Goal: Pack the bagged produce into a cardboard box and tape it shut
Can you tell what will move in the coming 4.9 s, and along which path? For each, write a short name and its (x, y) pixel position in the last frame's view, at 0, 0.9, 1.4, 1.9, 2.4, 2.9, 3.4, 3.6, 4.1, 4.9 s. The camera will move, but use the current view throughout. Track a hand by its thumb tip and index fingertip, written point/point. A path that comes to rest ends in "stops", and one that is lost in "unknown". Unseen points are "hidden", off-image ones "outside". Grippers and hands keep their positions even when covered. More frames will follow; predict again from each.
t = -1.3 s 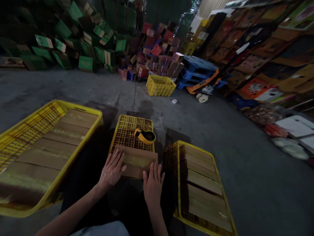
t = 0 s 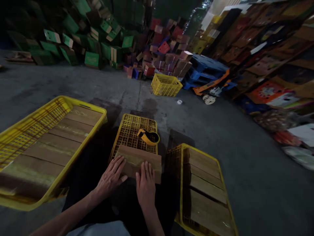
left hand: (125, 174)/(126, 161) (118, 172)/(115, 156) (115, 174)/(114, 158) (128, 177)/(129, 158) (137, 178)/(137, 159) (142, 183)/(143, 163) (142, 183)/(143, 163) (141, 183)/(143, 163) (138, 179)/(143, 164) (146, 193)/(151, 175)
right hand: (137, 174)/(142, 163) (121, 164)/(123, 152) (115, 168)/(116, 156) (134, 176)/(134, 163) (153, 171)/(155, 163) (161, 172)/(161, 163) (160, 185)/(160, 175) (156, 185)/(157, 175) (141, 181)/(140, 172) (153, 182)/(154, 174)

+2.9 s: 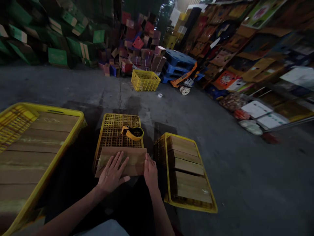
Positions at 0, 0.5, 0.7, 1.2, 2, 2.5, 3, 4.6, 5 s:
taped brown cardboard box: (122, 162) (123, 162) (122, 162) (122, 162) (123, 160) (123, 160) (123, 160) (110, 150) (122, 154)
left hand: (130, 175)/(129, 157) (130, 175)/(128, 156) (129, 175)/(128, 157) (126, 172)/(128, 157) (135, 183)/(137, 166) (107, 182)/(108, 165) (101, 179)/(103, 164) (116, 168)/(116, 147) (131, 174)/(135, 157)
right hand: (146, 161)/(146, 153) (147, 172)/(146, 163) (143, 174)/(143, 164) (128, 174)/(127, 165) (140, 171)/(140, 165) (139, 171)/(140, 164) (107, 170)/(106, 162) (128, 160)/(127, 154) (143, 166)/(140, 155)

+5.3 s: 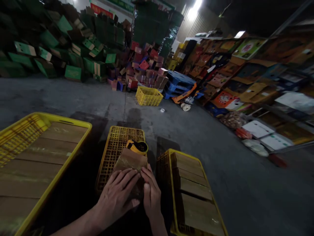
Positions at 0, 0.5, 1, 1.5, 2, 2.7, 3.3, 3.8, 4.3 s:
left hand: (137, 196)/(141, 175) (126, 190)/(126, 167) (127, 190)/(127, 169) (126, 189)/(126, 171) (128, 189)/(129, 166) (137, 197)/(140, 169) (143, 193)/(145, 166) (134, 186)/(138, 166) (116, 187)/(120, 163)
right hand: (146, 184)/(141, 173) (143, 180)/(136, 173) (131, 169)/(124, 164) (122, 167)/(116, 157) (145, 185)/(137, 174) (146, 174)/(141, 163) (153, 188)/(145, 177) (146, 173)/(144, 163) (148, 171)/(145, 162)

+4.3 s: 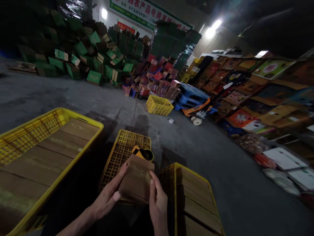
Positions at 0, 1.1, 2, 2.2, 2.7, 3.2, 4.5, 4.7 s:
taped brown cardboard box: (136, 180) (130, 184) (129, 185) (130, 184) (130, 184) (128, 185) stops
left hand: (121, 190)/(126, 167) (114, 189)/(110, 168) (110, 193)/(112, 173) (110, 195)/(110, 174) (104, 191)/(109, 177) (99, 193)/(104, 177) (130, 202)/(133, 180) (129, 201)/(133, 180)
right hand: (152, 182)/(150, 171) (152, 194)/(148, 188) (113, 197)/(121, 181) (114, 197)/(119, 181) (108, 180)/(109, 170) (101, 191)/(106, 177) (153, 191)/(152, 183) (151, 197)/(152, 188)

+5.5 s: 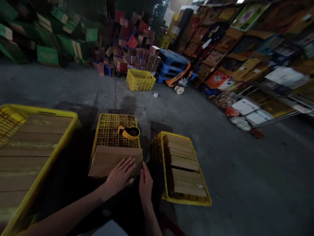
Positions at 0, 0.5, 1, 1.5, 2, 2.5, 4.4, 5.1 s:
taped brown cardboard box: (117, 162) (116, 162) (118, 161) (118, 160) (118, 160) (118, 159) (119, 152) (129, 153)
left hand: (131, 176)/(136, 165) (117, 174)/(122, 159) (107, 175)/(109, 159) (100, 175)/(93, 159) (98, 167)/(97, 155) (104, 167)/(103, 153) (133, 171)/(134, 152) (129, 156)/(129, 141)
right hand: (142, 171)/(142, 162) (142, 170)/(138, 161) (142, 173)/(139, 163) (106, 173)/(110, 159) (116, 164)/(117, 153) (112, 166)/(114, 154) unknown

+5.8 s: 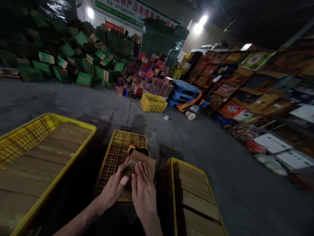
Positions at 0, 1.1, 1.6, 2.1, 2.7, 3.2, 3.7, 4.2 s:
taped brown cardboard box: (139, 174) (141, 178) (142, 179) (141, 179) (141, 179) (137, 182) (123, 182) (122, 180)
left hand: (127, 176)/(130, 162) (126, 176)/(133, 165) (143, 193)/(148, 172) (148, 197)/(149, 167) (135, 197)/(136, 165) (140, 217)/(141, 176) (137, 221)/(142, 185) (125, 205)/(127, 176)
right hand: (133, 176)/(135, 164) (134, 188)/(129, 181) (147, 189)/(144, 179) (152, 179)/(149, 171) (152, 181)/(152, 169) unknown

